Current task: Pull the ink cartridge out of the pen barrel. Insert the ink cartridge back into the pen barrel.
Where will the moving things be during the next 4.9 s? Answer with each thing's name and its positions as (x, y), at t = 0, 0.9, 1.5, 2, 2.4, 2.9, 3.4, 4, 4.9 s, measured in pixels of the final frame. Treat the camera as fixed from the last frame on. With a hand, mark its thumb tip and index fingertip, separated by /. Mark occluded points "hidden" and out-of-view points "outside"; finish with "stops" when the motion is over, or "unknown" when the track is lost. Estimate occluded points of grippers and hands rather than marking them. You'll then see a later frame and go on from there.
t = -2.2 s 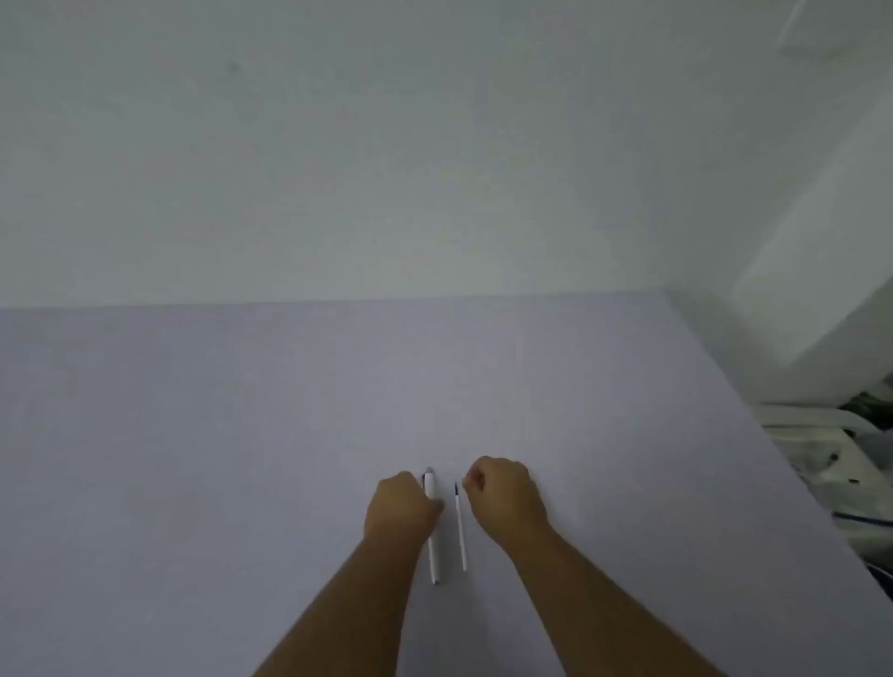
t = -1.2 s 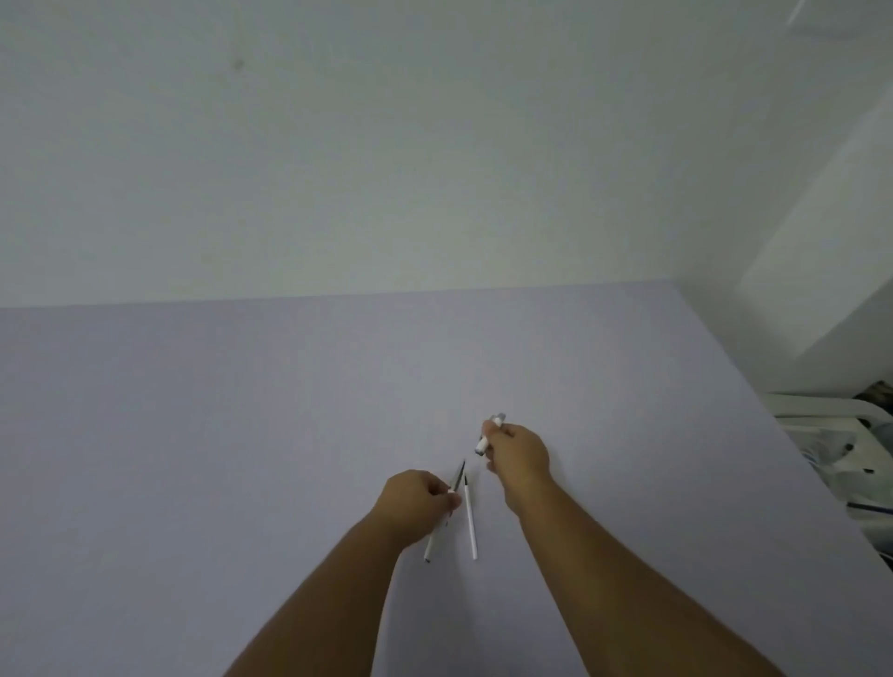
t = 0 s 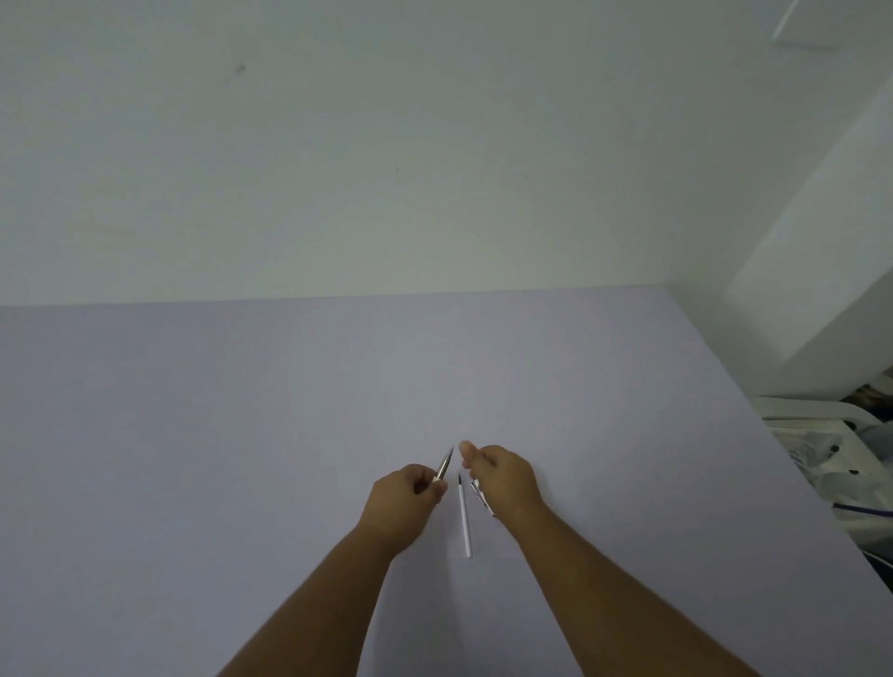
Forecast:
white pen barrel: (431, 487) (447, 476) (450, 471) (449, 473) (450, 470) (452, 463) (450, 462) (449, 458) (440, 480)
silver conical pen tip: (445, 463) (469, 474) (477, 478) (469, 490) (470, 485) (479, 464) (478, 466) (494, 437) (501, 481)
left hand: (439, 476)/(441, 484) (448, 469)/(462, 495) (447, 462)/(460, 487) (446, 464)/(458, 490) (446, 460)/(457, 484) (446, 455)/(458, 479) (447, 453)/(459, 477) (450, 446)/(465, 447) (444, 471)/(457, 471)
right hand: (462, 445)/(472, 478) (454, 453)/(449, 451) (460, 450)/(457, 448) (455, 440)/(455, 449) (461, 439)/(458, 434) (468, 439)/(463, 411) (455, 439)/(463, 425) (488, 424)/(489, 393) (515, 495)/(515, 498)

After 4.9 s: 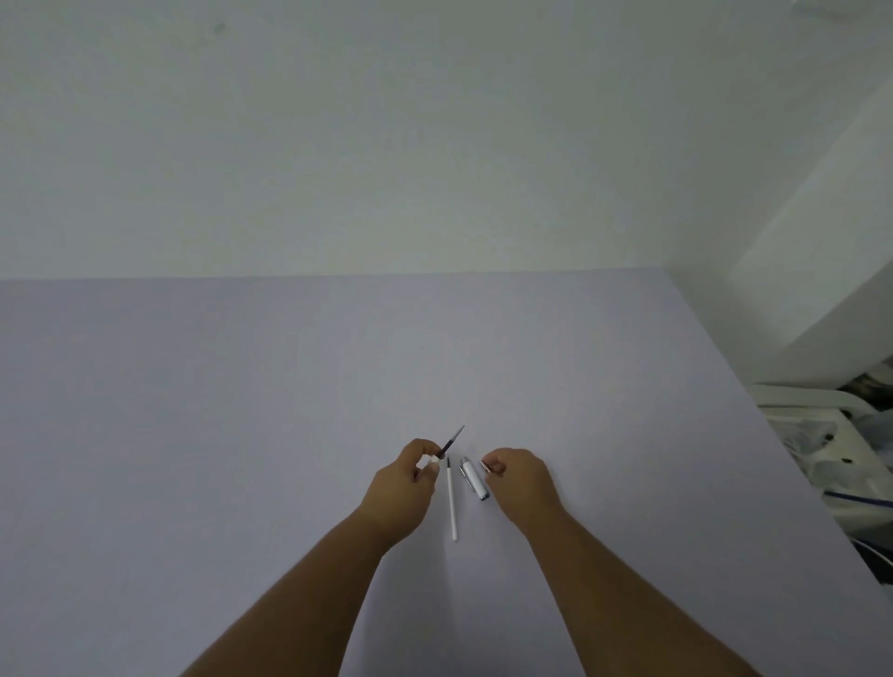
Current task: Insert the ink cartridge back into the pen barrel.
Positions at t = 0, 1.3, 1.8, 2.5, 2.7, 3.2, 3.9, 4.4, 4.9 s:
white pen barrel: (427, 463) (432, 468) (429, 466) (407, 471) (405, 478) (417, 474) (440, 461) (421, 458) (419, 454)
silver conical pen tip: (487, 466) (486, 458) (486, 458) (486, 458) (486, 458) hidden hidden hidden (464, 400)
clear ink cartridge with dark ink: (449, 442) (530, 478) (503, 490) stops
white ink cartridge: (452, 500) (452, 500) (452, 500) (441, 477) (438, 475) (465, 431) (457, 443) (435, 439) (434, 434)
left hand: (431, 455)/(444, 455) (437, 459)/(451, 462) (433, 456)/(445, 457) (408, 469)/(415, 468) (407, 472)/(412, 469) (420, 470)/(427, 469) (447, 458)/(455, 447) (425, 456)/(437, 440) (422, 451)/(435, 437)
right hand: (504, 479)/(503, 482) (516, 449)/(516, 454) (503, 466)/(508, 455) (457, 488)/(454, 478) (444, 489)/(448, 493) (472, 430)/(463, 436) (467, 415)/(467, 428) (487, 442)/(492, 453) (477, 394)/(465, 405)

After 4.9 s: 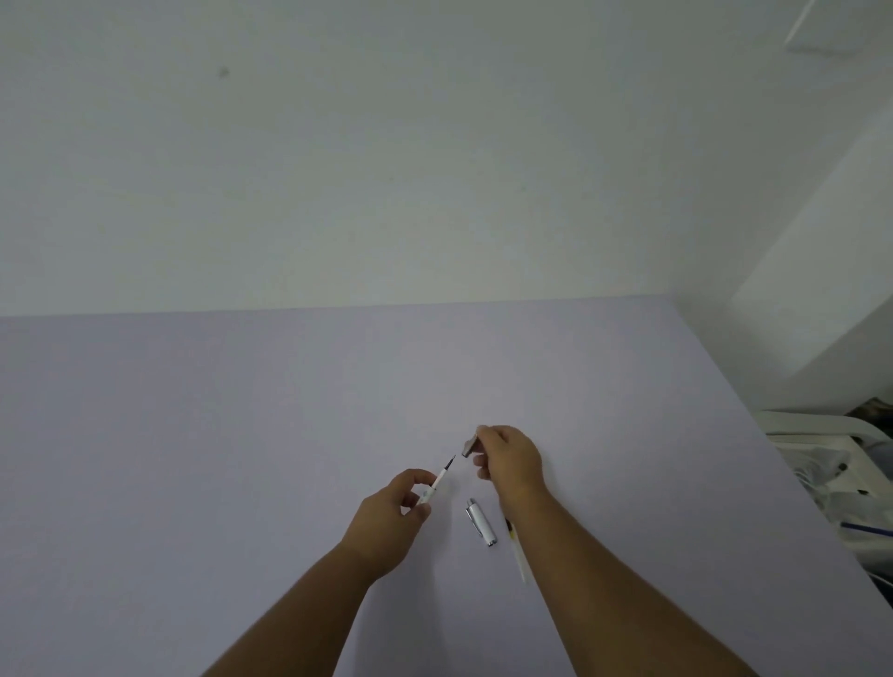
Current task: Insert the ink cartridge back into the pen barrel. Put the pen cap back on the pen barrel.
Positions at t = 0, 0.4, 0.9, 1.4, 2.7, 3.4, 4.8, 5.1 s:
white pen barrel: (424, 500) (430, 501) (437, 509) (441, 506) (445, 504) (446, 506) (420, 498) (414, 525)
silver conical pen tip: (470, 447) (467, 448) (460, 492) (467, 504) (474, 507) (472, 510) (435, 477) (423, 474)
white ink cartridge: (440, 479) (446, 482) (448, 505) hidden hidden hidden hidden hidden
left hand: (427, 496)/(440, 482) (434, 498)/(447, 480) (441, 508)/(450, 487) (438, 507)/(439, 509) (442, 504)/(445, 505) (445, 507)/(448, 507) (426, 503)/(427, 485) (422, 507)/(428, 495)
right hand: (482, 433)/(471, 447) (482, 428)/(470, 435) (470, 456)/(464, 461) (454, 471)/(456, 477) (452, 464)/(464, 485) (453, 464)/(459, 483) (479, 462)/(478, 475) (476, 494)/(482, 492)

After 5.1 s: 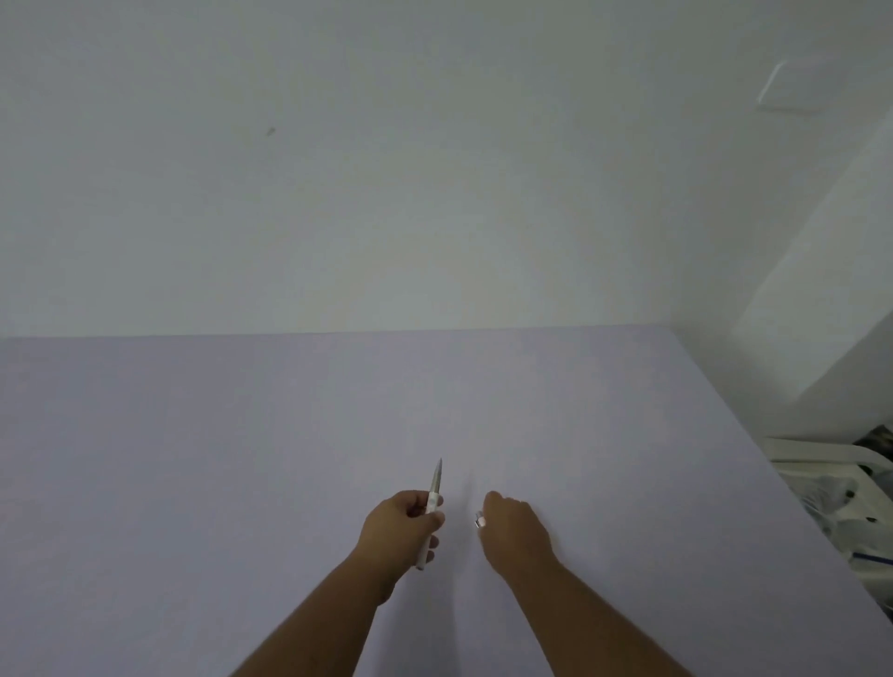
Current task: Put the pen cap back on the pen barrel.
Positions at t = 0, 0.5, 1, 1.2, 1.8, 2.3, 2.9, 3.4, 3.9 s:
white pen barrel: (427, 530) (434, 531) (445, 538) (444, 544) (443, 553) (449, 547) (466, 563) stops
white pen cap with clip: (481, 522) (480, 441) (468, 469) (471, 476) (470, 482) (467, 481) (467, 505) stops
clear ink cartridge with dark ink: (518, 550) (518, 550) (518, 550) (518, 550) (518, 550) (518, 550) (512, 537) (498, 541) (490, 544)
left hand: (434, 513)/(440, 504) (444, 518)/(448, 505) (458, 520)/(460, 509) (458, 526)/(462, 515) (459, 532)/(464, 520) (463, 528)/(465, 518) (474, 542)/(463, 535) (473, 540)/(461, 532) (465, 537)/(454, 533)
right hand: (485, 507)/(491, 505) (481, 432)/(475, 432) (467, 458)/(463, 456) (465, 467)/(464, 466) (462, 473)/(461, 476) (523, 468)/(515, 472) (517, 540)/(516, 539) (502, 538)/(498, 537) (490, 539)/(489, 539)

